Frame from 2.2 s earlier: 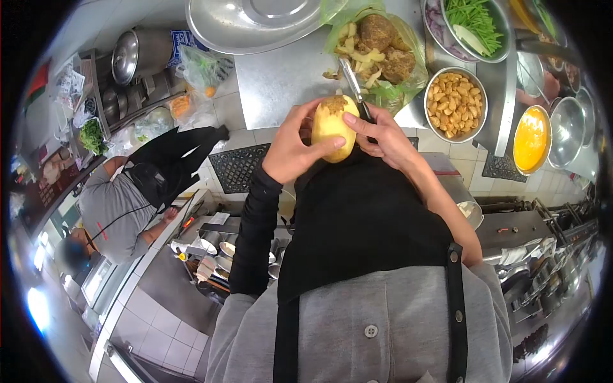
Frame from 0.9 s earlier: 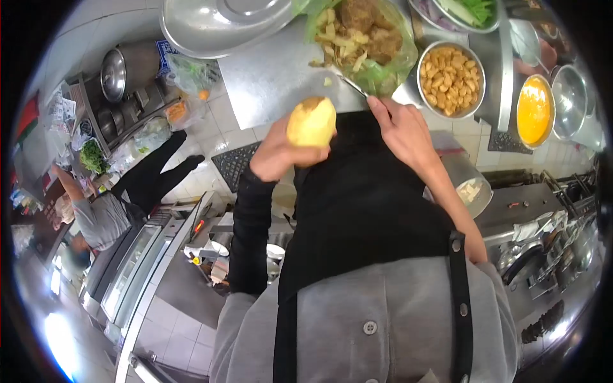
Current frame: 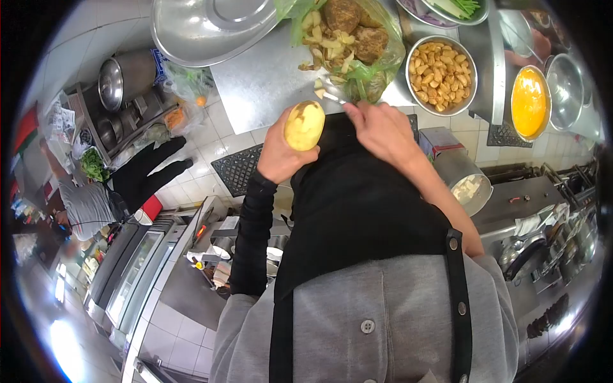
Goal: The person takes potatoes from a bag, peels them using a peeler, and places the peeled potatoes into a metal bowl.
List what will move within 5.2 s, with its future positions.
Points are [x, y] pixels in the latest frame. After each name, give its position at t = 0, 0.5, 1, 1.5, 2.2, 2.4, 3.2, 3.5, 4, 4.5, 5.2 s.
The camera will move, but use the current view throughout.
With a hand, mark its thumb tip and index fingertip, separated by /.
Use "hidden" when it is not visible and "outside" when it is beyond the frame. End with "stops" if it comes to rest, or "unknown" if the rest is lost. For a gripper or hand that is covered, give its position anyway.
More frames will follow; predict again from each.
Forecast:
large oval potato: [304, 125] [303, 127] [308, 121] [306, 126] [311, 112] [307, 111] [297, 118] [298, 122] [304, 113] [298, 90] [309, 98]
black-handled metal peeler: [337, 100] [339, 89] [334, 101] [341, 98] [331, 81] [324, 91] [310, 113] [316, 107] [341, 74] [334, 82] [339, 75]
left hand: [317, 148]/[308, 108] [315, 148]/[305, 107] [307, 143]/[301, 102] [306, 140]/[302, 98] [318, 131]/[297, 81] [311, 131]/[294, 92] [293, 135]/[286, 94] [295, 145]/[290, 106] [308, 140]/[296, 88] [291, 90]/[288, 69] [325, 111]/[318, 75]
right hand: [347, 106]/[366, 120] [355, 103]/[374, 114] [348, 113]/[368, 121] [354, 106]/[376, 118] [319, 110]/[325, 117] [329, 107]/[347, 113] [322, 124]/[348, 122] [330, 114]/[353, 115] [332, 93]/[342, 106] [312, 116]/[332, 94] [333, 98]/[337, 92]

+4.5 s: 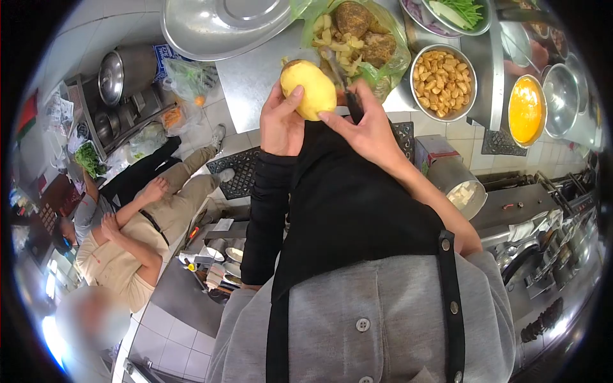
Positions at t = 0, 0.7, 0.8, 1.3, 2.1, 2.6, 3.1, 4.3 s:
large oval potato: [307, 90] [318, 98] [321, 104] [315, 111] [304, 125] [302, 124] [308, 122] [291, 117]
black-handled metal peeler: [343, 83] [349, 77] [345, 79] [331, 104] [320, 110] [317, 107] [329, 90] [329, 101]
left hand: [301, 89]/[298, 69] [335, 111]/[327, 76] [344, 117]/[336, 85] [328, 132]/[323, 114] [314, 130]/[321, 114] [299, 132]/[317, 110] [302, 118]/[304, 91] [300, 142]/[285, 109]
right hand: [320, 116]/[340, 95] [342, 98]/[345, 94] [350, 95]/[359, 103] [346, 112]/[362, 119] [338, 121]/[353, 129] [334, 120]/[351, 122] [330, 106]/[327, 117] [341, 111]/[361, 121]

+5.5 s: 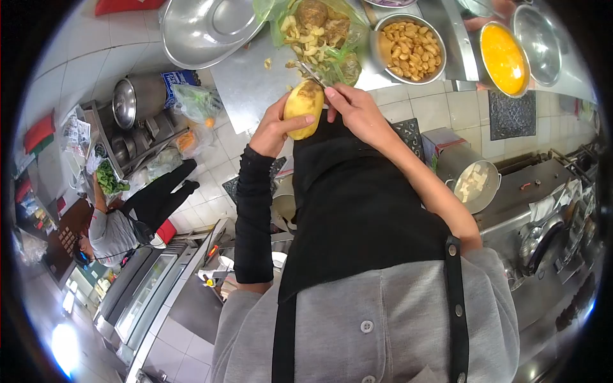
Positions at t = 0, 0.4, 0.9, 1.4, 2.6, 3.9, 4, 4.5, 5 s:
large oval potato: [304, 109] [290, 89] [266, 89] [263, 96] [254, 81] [259, 86] [261, 87] [259, 92] [266, 88]
black-handled metal peeler: [316, 79] [319, 67] [296, 73] [297, 73] [284, 59] [295, 73] [273, 75] [303, 73] [297, 68]
left hand: [313, 117]/[311, 94] [303, 101]/[294, 78] [270, 107]/[270, 80] [267, 108]/[272, 94] [252, 88]/[269, 74] [262, 104]/[260, 78] [265, 102]/[261, 79] [264, 101]/[272, 87] [272, 104]/[277, 64]
right hand: [327, 91]/[329, 105] [325, 77]/[338, 91] [301, 81]/[320, 97] [303, 78]/[319, 94] [285, 65]/[291, 74] [300, 77]/[313, 96] [279, 84]/[296, 102] [306, 79]/[321, 94] [284, 73]/[280, 88]

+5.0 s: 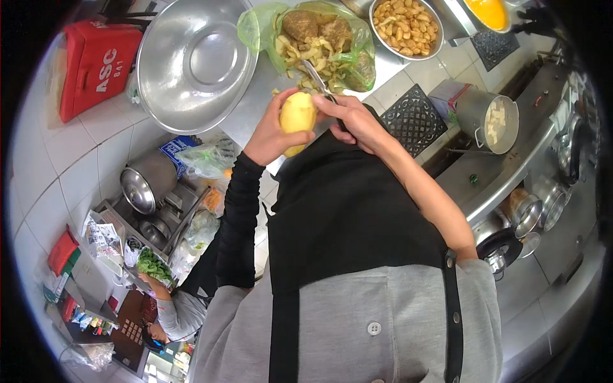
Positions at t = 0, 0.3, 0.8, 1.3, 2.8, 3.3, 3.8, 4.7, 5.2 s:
large oval potato: [298, 120] [300, 110] [294, 117] [284, 124] [285, 112] [279, 126] [219, 65] [193, 40] [193, 40]
black-handled metal peeler: [322, 87] [311, 79] [320, 88] [304, 104] [295, 103] [318, 91] [369, 61] [366, 8] [333, 53]
round brown potato: [300, 25] [300, 25] [300, 25] [300, 25] [300, 25] [300, 25] [300, 25] [302, 26] [278, 69]
left hand: [313, 134]/[293, 90] [315, 127]/[281, 87] [304, 128]/[283, 96] [301, 139]/[280, 106] [303, 124]/[284, 106] [290, 139]/[275, 110] [228, 77]/[196, 53] [309, 33]/[303, 11] [264, 64]/[262, 44]
right hand: [314, 98]/[312, 114] [293, 100]/[303, 103] [333, 97]/[350, 105] [315, 113]/[333, 118] [310, 115]/[332, 118] [329, 97]/[349, 109] [374, 76]/[378, 71] [360, 20]/[368, 25] [330, 69]/[338, 70]

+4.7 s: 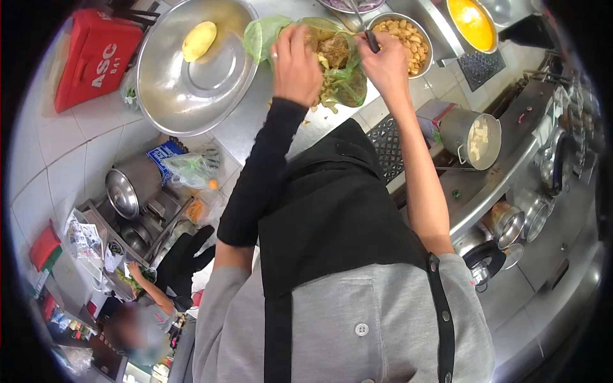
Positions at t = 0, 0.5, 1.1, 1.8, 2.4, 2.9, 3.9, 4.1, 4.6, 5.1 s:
black-handled metal peeler: [365, 28] [330, 68] [295, 110] [281, 135] [279, 138] [303, 122] [278, 146] [286, 135] [279, 147] [288, 133]
round brown potato: [303, 40] [279, 78] [284, 118] [279, 128] [277, 137] [272, 153] [279, 144] [280, 146] [285, 144] [277, 150]
left hand: [310, 47]/[307, 26] [270, 72]/[268, 53] [268, 96]/[289, 95] [262, 113]/[279, 112] [259, 119]/[278, 120] [257, 135]/[274, 135] [266, 126]/[278, 128] [266, 128]/[280, 131] [270, 126]/[289, 129] [262, 130]/[282, 133]
right hand: [358, 38]/[365, 43] [326, 82]/[333, 85] [309, 117]/[322, 121] [293, 136]/[309, 134] [290, 143]/[308, 145] [309, 125]/[325, 135] [290, 149]/[307, 154] [299, 138]/[319, 144] [292, 150]/[309, 155] [299, 138]/[314, 146]

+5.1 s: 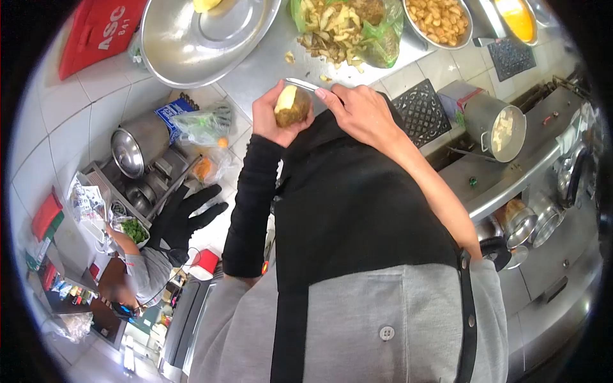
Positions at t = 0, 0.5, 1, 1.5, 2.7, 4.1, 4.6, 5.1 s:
black-handled metal peeler: [307, 86] [309, 82] [325, 87] [296, 99] [301, 87] [311, 88] [302, 96] [294, 101]
right hand: [320, 92]/[336, 104] [321, 90]/[338, 108] [332, 90]/[352, 97] [308, 103]/[329, 109] [315, 93]/[331, 101] [323, 93]/[343, 105] [317, 100]/[340, 106] [308, 104]/[328, 108]

